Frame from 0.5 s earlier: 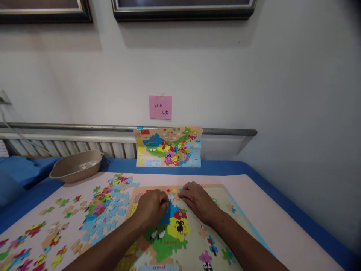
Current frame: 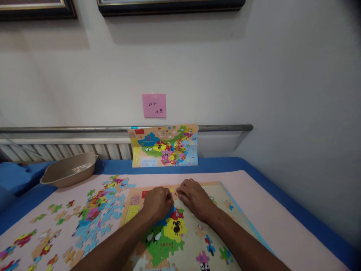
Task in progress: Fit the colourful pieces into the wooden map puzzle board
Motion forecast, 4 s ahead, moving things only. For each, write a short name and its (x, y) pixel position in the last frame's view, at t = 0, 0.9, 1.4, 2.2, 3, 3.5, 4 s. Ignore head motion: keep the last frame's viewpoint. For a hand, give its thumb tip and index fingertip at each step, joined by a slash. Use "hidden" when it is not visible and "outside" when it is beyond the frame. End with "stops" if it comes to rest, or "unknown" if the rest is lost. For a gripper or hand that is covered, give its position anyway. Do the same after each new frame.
left hand: (169, 200)/(171, 202) (162, 187)/(165, 190) (163, 192)/(165, 197) (166, 191)/(170, 195) (170, 196)/(169, 201) (173, 196)/(169, 201) (174, 197)/(170, 200)
right hand: (179, 194)/(178, 196) (185, 188)/(183, 189) (191, 191)/(190, 194) (182, 195)/(179, 196) (177, 196)/(177, 198) stops

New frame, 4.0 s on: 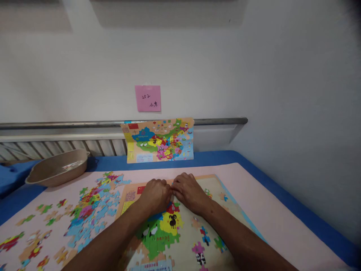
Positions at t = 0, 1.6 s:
left hand: (170, 191)/(166, 195) (164, 182)/(164, 186)

